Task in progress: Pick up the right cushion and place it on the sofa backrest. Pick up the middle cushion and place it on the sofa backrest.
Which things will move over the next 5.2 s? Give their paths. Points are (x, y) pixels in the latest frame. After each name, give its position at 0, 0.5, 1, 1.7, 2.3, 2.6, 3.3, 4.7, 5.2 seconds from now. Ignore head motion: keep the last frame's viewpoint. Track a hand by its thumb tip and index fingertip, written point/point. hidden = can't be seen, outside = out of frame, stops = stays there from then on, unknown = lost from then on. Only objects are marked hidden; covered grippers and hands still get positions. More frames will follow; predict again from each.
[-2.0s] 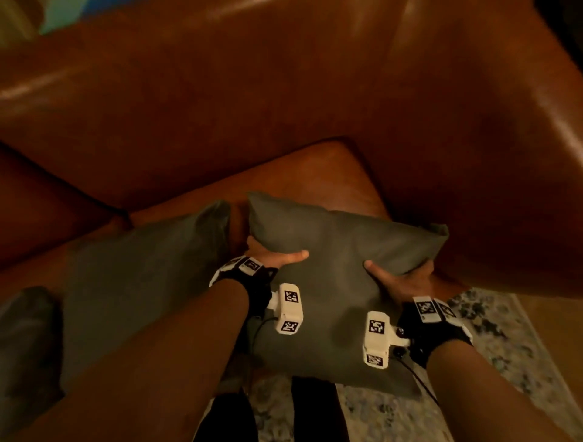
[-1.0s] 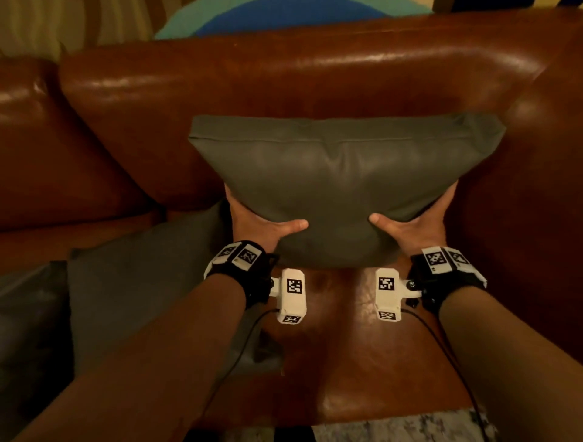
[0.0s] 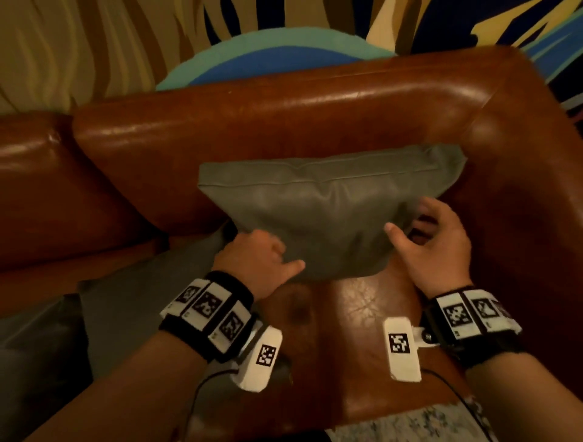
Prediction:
gray-green square cushion: (330, 210) (331, 213) (338, 212) (333, 218) (312, 221) stops
gray-green square cushion: (146, 314) (146, 314) (146, 314) (146, 314) (146, 314) (152, 339) (117, 302) (86, 250) (118, 254)
left hand: (310, 265)/(287, 265) (303, 238)/(301, 165) (311, 222)/(305, 165) (304, 235)/(297, 169) (98, 360)/(72, 341) (99, 336)/(79, 331) (75, 316)/(16, 299) (34, 286)/(31, 264) (52, 276)/(61, 204)
right hand: (384, 226)/(413, 198) (364, 226)/(347, 153) (366, 215)/(355, 156) (369, 227)/(355, 154) (214, 332)/(230, 299) (177, 317)/(229, 277) (141, 313)/(191, 251) (109, 270)/(141, 263) (126, 268)/(109, 199)

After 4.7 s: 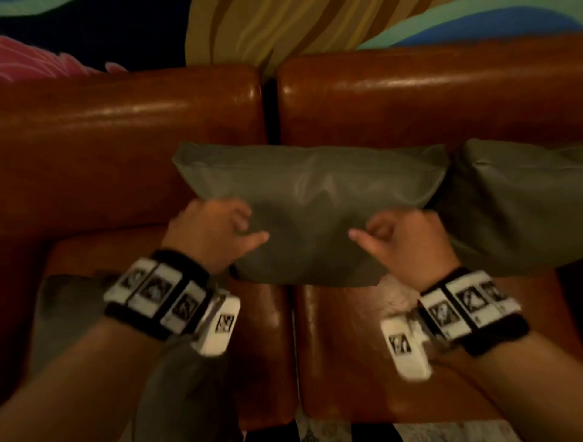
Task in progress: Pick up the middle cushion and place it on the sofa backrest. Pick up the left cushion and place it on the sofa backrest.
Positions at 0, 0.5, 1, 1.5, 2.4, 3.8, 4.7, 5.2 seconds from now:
gray-green square cushion: (312, 210) (302, 219) (303, 205) (304, 207) (333, 209) stops
gray-green square cushion: (146, 369) (146, 369) (146, 369) (146, 369) (146, 369) (51, 337) outside (29, 242)
left hand: (270, 240)/(251, 217) (263, 233)/(275, 159) (268, 241)/(275, 158) (273, 248)/(281, 156) (162, 334)/(163, 319) (32, 335)/(29, 299) outside outside
right hand: (347, 233)/(366, 229) (338, 233)/(325, 158) (337, 240)/(326, 157) (337, 241)/(328, 153) (257, 336)/(264, 317) (103, 335)/(159, 304) outside/(10, 214) (68, 250)/(59, 186)

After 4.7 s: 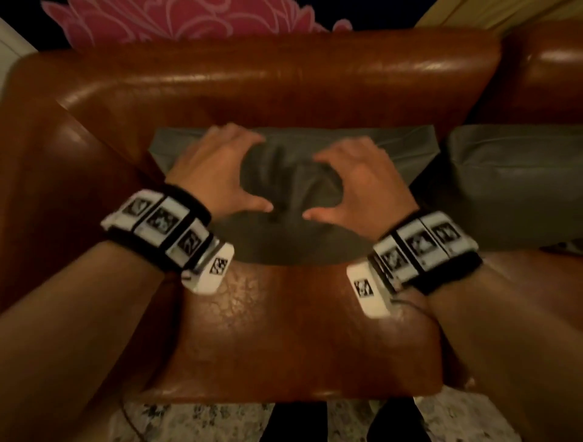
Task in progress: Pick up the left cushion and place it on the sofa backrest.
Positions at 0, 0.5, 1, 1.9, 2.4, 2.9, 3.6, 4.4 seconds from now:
gray-green square cushion: (291, 191) (293, 196) (305, 187) (303, 187) (301, 189) (264, 181) (217, 188) (209, 186)
left hand: (272, 212)/(264, 152) (257, 205)/(261, 141) (268, 218)/(276, 129) (266, 254)/(264, 237) (256, 220)/(215, 195) (220, 221)/(194, 194) (168, 233)/(147, 251) (151, 205)/(147, 148)
right hand: (301, 216)/(314, 163) (327, 206)/(324, 141) (334, 218)/(339, 134) (359, 224)/(366, 202) (353, 210)/(396, 178) (306, 211)/(332, 191) (262, 230)/(285, 256) (269, 199)/(262, 148)

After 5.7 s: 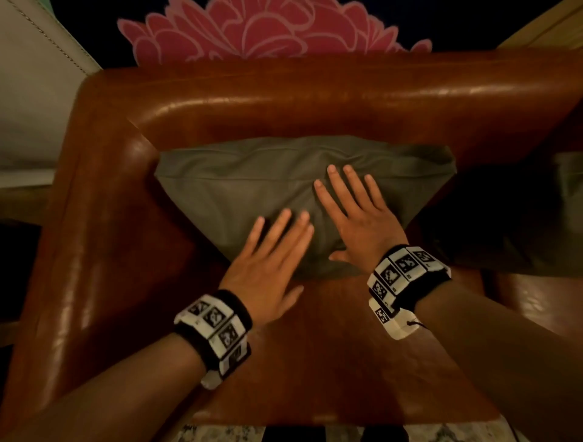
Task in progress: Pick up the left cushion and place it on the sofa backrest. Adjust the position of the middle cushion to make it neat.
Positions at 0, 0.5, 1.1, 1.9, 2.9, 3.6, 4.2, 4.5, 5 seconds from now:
gray-green square cushion: (528, 217) (528, 217) (528, 217) (528, 217) (528, 217) (533, 206) (516, 210) (499, 208) (481, 211)
gray-green square cushion: (301, 199) (306, 230) (299, 207) (303, 211) (459, 230) stops
left hand: (298, 288)/(302, 223) (239, 281)/(209, 266) (258, 220)/(221, 208) (256, 253)/(244, 240) (539, 317)/(517, 303) outside outside outside (545, 243)/(562, 166)
right hand: (332, 263)/(322, 182) (380, 280)/(398, 298) (333, 233)/(368, 204) (356, 245)/(368, 235) outside outside outside outside outside

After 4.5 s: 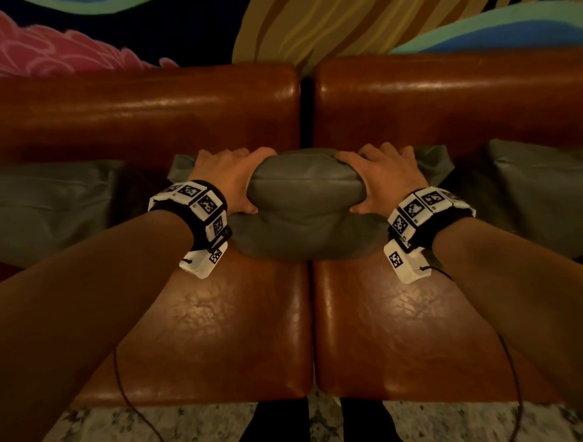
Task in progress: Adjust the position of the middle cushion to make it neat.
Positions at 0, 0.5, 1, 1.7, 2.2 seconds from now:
gray-green square cushion: (308, 202) (302, 206) (305, 202) (311, 200) (313, 191)
left hand: (261, 213)/(272, 157) (256, 228)/(268, 162) (283, 265)/(301, 220) (271, 250)/(226, 216) (277, 230)/(239, 207)
right hand: (352, 212)/(341, 157) (345, 228)/(332, 159) (342, 219)/(337, 150) (347, 240)/(381, 204) (343, 218)/(375, 196)

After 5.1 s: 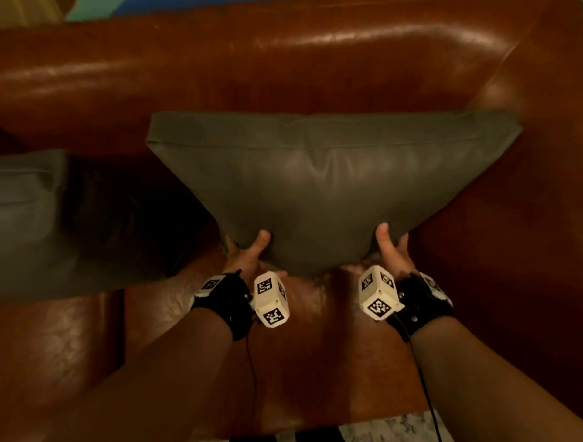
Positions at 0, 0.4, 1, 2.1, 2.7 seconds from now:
gray-green square cushion: (326, 185) (325, 175) (325, 175) (269, 200) (269, 200)
left hand: (275, 232)/(246, 219) (275, 225)/(258, 216) (263, 162)/(227, 175) outside outside
right hand: (376, 224)/(395, 217) (378, 214)/(385, 203) (386, 170)/(433, 167) (59, 295)/(152, 250) (36, 260)/(94, 223)

